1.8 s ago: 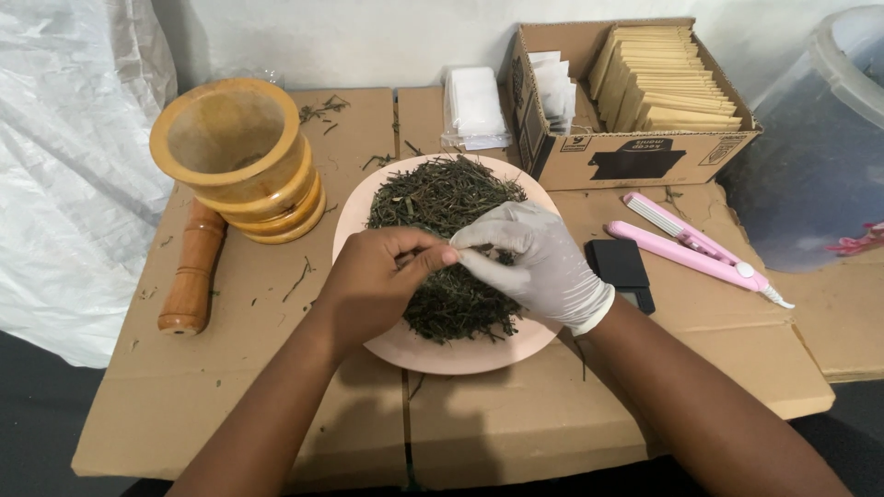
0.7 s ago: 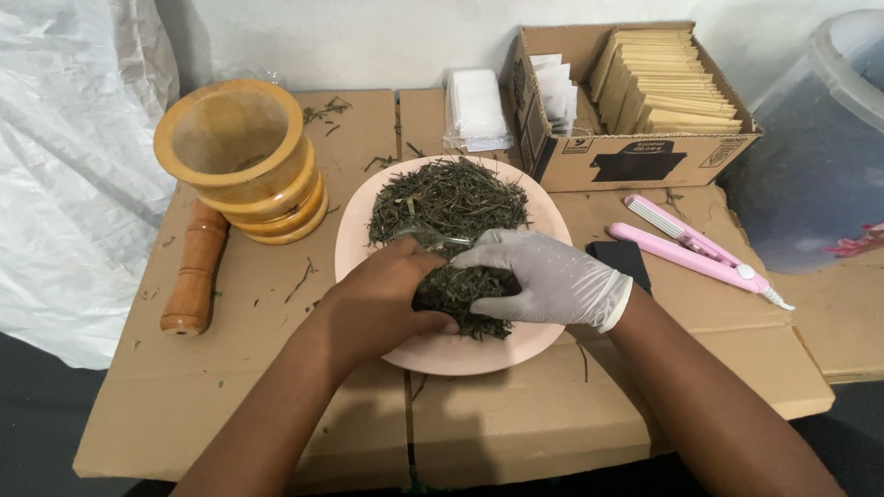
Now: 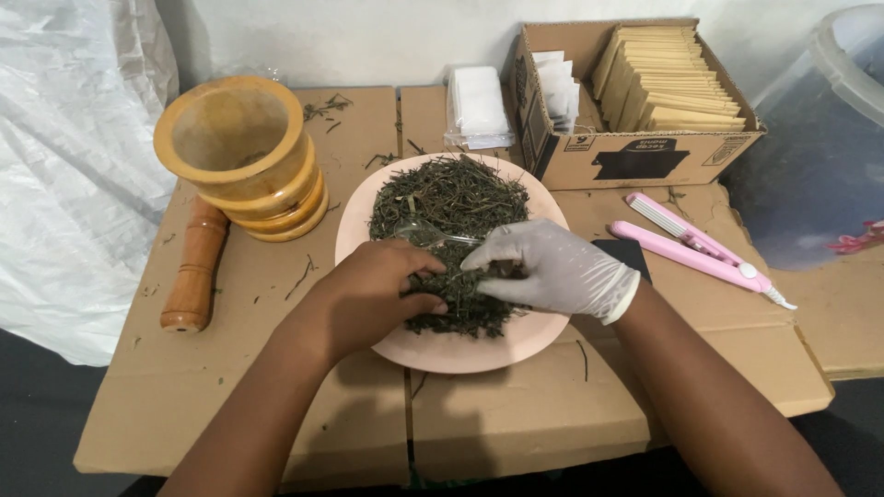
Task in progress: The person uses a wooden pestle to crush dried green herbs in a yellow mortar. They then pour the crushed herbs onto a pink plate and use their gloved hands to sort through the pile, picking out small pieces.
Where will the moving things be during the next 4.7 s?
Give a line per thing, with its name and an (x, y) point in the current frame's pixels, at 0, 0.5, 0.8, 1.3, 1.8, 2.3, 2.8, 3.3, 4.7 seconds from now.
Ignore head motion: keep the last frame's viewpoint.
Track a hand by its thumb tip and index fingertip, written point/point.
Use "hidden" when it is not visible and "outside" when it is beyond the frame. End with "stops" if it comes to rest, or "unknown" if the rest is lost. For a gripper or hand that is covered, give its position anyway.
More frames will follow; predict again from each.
left hand: (435, 303)/(438, 269) (440, 300)/(441, 268) (458, 326)/(460, 302) (451, 274)/(456, 276) (442, 263)/(446, 264) (440, 260)/(443, 257) (449, 253)/(454, 250) (457, 249)/(459, 246) (434, 232)/(433, 219)
right hand: (480, 285)/(461, 265) (480, 262)/(458, 242) (476, 278)/(456, 247) (477, 267)/(457, 226) (479, 269)/(461, 232) (483, 295)/(471, 283) (486, 263)/(476, 237) (477, 256)/(465, 234) (483, 210)/(474, 182)

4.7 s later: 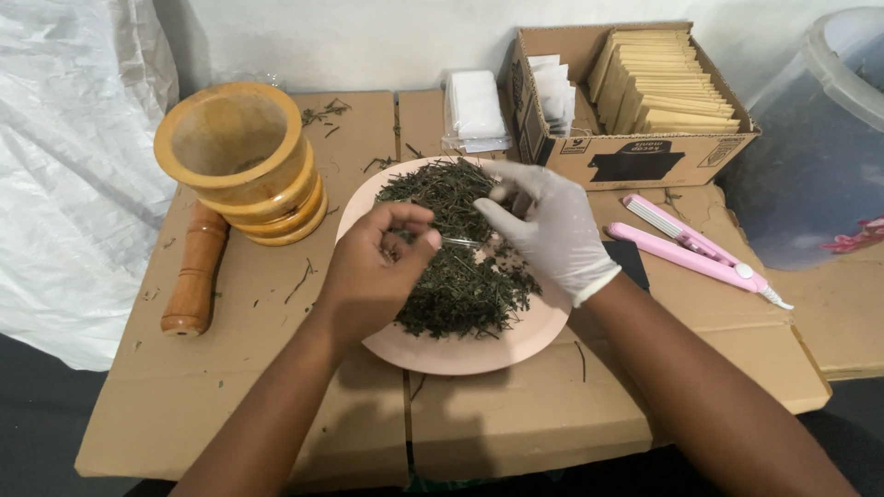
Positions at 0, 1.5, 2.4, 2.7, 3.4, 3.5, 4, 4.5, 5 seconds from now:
left hand: (432, 235)/(431, 222) (433, 284)/(447, 255) (438, 291)/(449, 261) (440, 286)/(448, 253) (445, 264)/(451, 257) (442, 261)/(447, 255) (437, 266)/(445, 255) (447, 277)/(454, 262) (438, 262)/(445, 256)
right hand: (480, 213)/(471, 185) (481, 276)/(467, 258) (486, 268)/(470, 257) (484, 262)/(471, 260) (478, 275)/(474, 269) (481, 278)/(475, 270) (489, 284)/(473, 261) (475, 277)/(462, 245) (472, 275)/(459, 245)

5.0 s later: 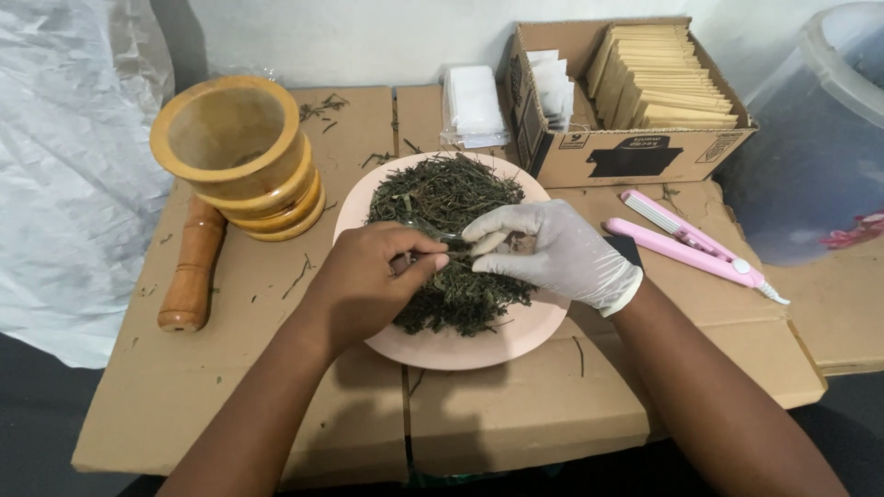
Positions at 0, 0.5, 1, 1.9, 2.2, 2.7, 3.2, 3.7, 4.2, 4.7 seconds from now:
left hand: (438, 255)/(445, 249) (437, 242)/(446, 232) (438, 267)/(441, 215) (433, 271)/(444, 244) (432, 265)/(443, 239) (439, 263)/(450, 259) (438, 258)/(446, 254) (428, 278)/(444, 258) (429, 262)/(440, 231) (442, 254)/(447, 226)
right hand: (472, 267)/(458, 237) (463, 245)/(448, 228) (481, 205)/(474, 185) (477, 278)/(471, 266) (483, 262)/(468, 248) (479, 288)/(476, 279) (482, 284)/(470, 263) (476, 258)/(466, 248) (470, 259)/(464, 248) (455, 262)/(448, 254)

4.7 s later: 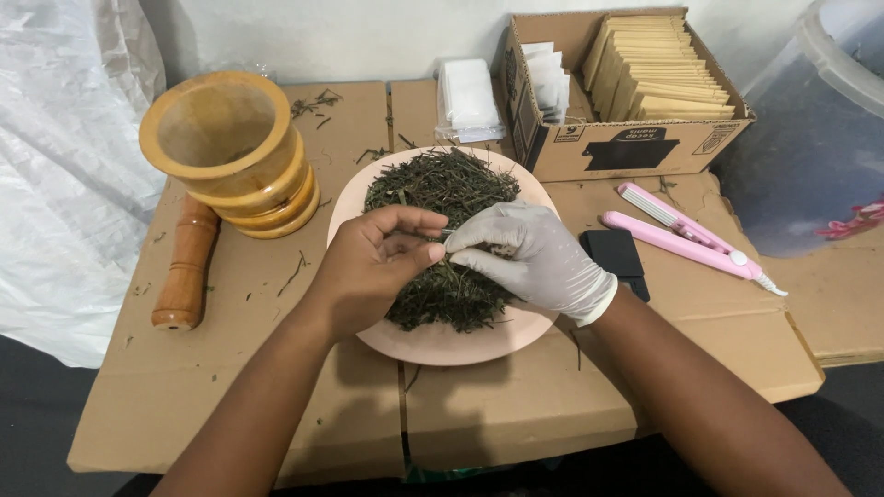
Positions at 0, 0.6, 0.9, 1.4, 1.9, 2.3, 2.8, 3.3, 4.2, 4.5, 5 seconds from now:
left hand: (437, 250)/(442, 222) (445, 237)/(434, 220) (441, 233)/(427, 222) (421, 226)/(422, 203) (416, 228)/(419, 195) (421, 242)/(421, 187) (426, 234)/(433, 194) (441, 273)/(438, 266) (425, 251)/(432, 247) stops
right hand: (450, 259)/(442, 251) (455, 233)/(449, 218) (449, 239)/(445, 221) (459, 219)/(452, 199) (434, 235)/(421, 219) (440, 241)/(436, 236) (465, 183)/(446, 165) (461, 270)/(447, 254) (477, 238)/(469, 230) (466, 246)/(463, 228) (449, 253)/(447, 238)

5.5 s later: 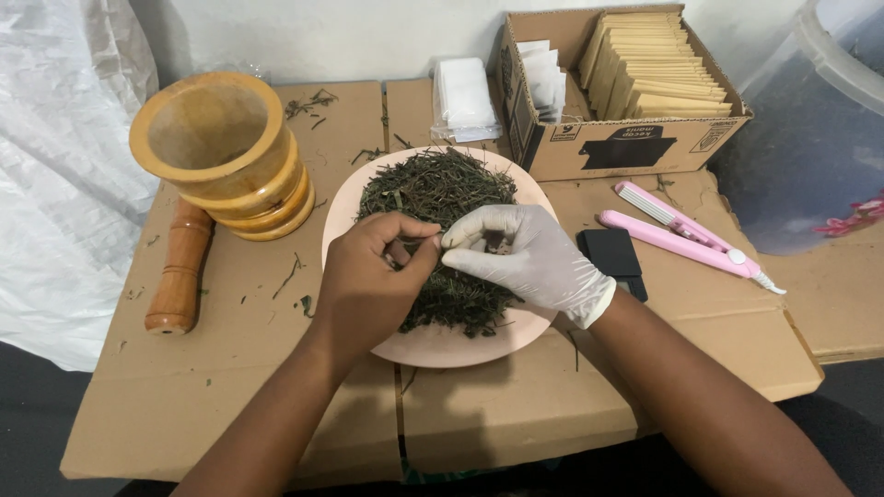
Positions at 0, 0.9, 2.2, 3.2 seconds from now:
left hand: (430, 241)/(437, 233) (441, 237)/(445, 218) (431, 233)/(445, 187) (422, 299)/(421, 255)
right hand: (439, 259)/(442, 243) (446, 244)/(448, 231) (458, 189)/(462, 180) (458, 283)/(445, 253)

